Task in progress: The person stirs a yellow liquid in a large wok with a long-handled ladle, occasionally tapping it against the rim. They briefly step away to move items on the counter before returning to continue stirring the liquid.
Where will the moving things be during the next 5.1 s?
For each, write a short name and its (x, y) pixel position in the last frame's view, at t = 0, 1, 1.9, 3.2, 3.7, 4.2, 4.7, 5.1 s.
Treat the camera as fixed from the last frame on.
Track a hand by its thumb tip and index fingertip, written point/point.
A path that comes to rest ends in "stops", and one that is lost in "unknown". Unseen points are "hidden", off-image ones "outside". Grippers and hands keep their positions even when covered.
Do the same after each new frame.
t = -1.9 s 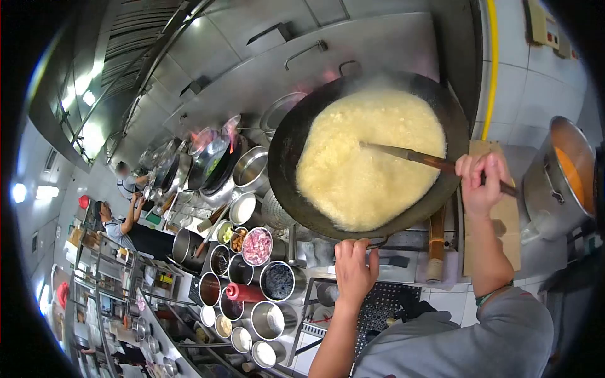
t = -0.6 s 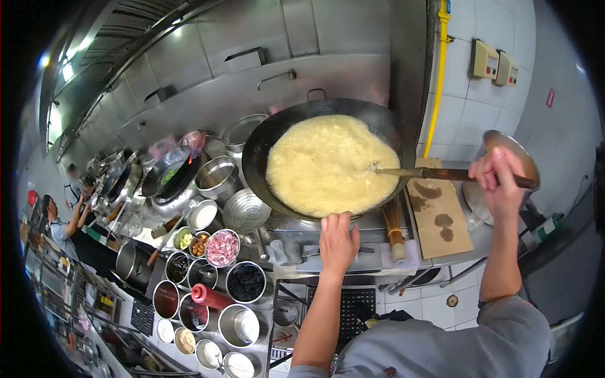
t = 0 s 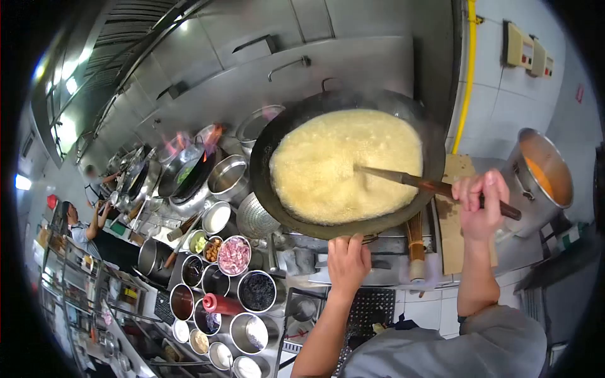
long wooden-handled metal ladle: (427, 185) (433, 175) (491, 175) (457, 177) (513, 165) (450, 155) (386, 179) (446, 177)
left hand: (363, 246)/(360, 234) (376, 244)/(362, 237) (378, 242)/(363, 239) (379, 242)/(366, 246) stops
right hand: (493, 173)/(481, 194) (468, 178)/(459, 193) (561, 135)/(555, 153) (476, 180)/(471, 195) (567, 106)/(564, 130) (497, 115)/(491, 133) (400, 199)/(400, 205) (467, 180)/(462, 194)

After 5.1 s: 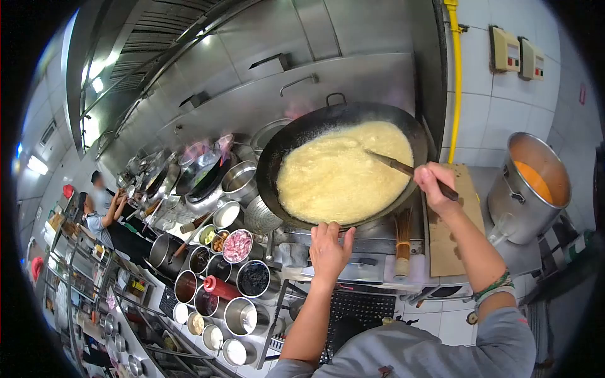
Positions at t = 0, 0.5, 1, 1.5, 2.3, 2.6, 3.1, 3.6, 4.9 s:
long wooden-handled metal ladle: (405, 169) (452, 171) (434, 169) (368, 171) (417, 143) (447, 127) (423, 151) (360, 177) (439, 134)
right hand: (424, 170)/(424, 184) (509, 146)/(505, 174) (506, 128)/(501, 148) (409, 171)/(404, 187) (441, 136)/(441, 152) (477, 85)/(482, 108) (477, 103)/(472, 120) (375, 195)/(376, 199) (482, 62)/(484, 84)

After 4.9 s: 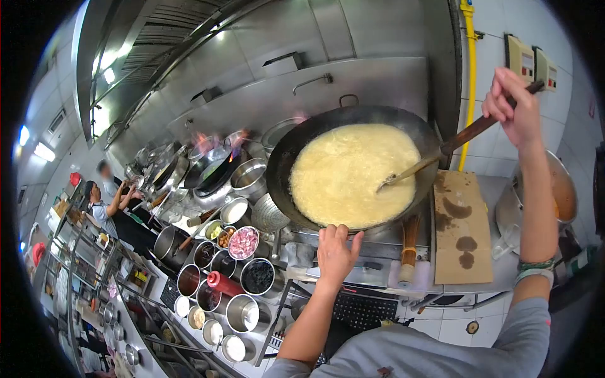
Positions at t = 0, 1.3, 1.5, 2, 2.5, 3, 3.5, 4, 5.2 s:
long wooden-handled metal ladle: (454, 143) (418, 173) (443, 171) (471, 148) (408, 163) (365, 180) (424, 162) (446, 152) (365, 166)
right hand: (500, 72)/(501, 95) (446, 170)/(440, 183) (476, 154)/(471, 172) (526, 75)/(528, 95) (461, 128)/(456, 144) (382, 195)/(380, 198) (454, 147)/(450, 164) (517, 69)/(522, 86) (404, 170)/(403, 183)

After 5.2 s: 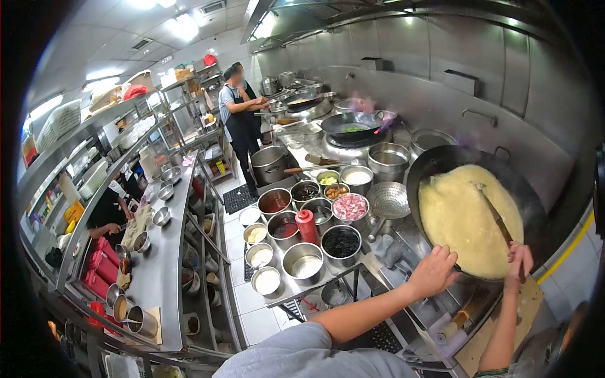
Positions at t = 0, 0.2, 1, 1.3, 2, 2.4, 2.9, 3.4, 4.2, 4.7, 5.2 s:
long wooden-handled metal ladle: (499, 222) (515, 236) (550, 269) (537, 264) (497, 234) (532, 248) (565, 271) (552, 278) (494, 240) (534, 251) (568, 268)
right hand: (521, 248)/(513, 257) (543, 254)/(533, 266) unknown

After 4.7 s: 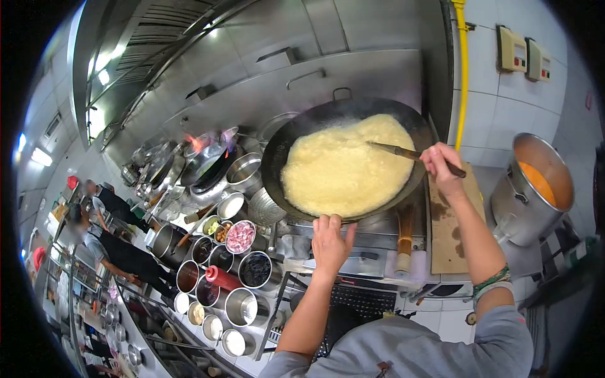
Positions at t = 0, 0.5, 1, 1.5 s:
long wooden-handled metal ladle: (408, 153) (456, 139) (439, 153) (375, 172)
right hand: (431, 149)/(427, 162) (510, 87)/(510, 107) (507, 103)/(503, 120) (403, 171)/(397, 182)

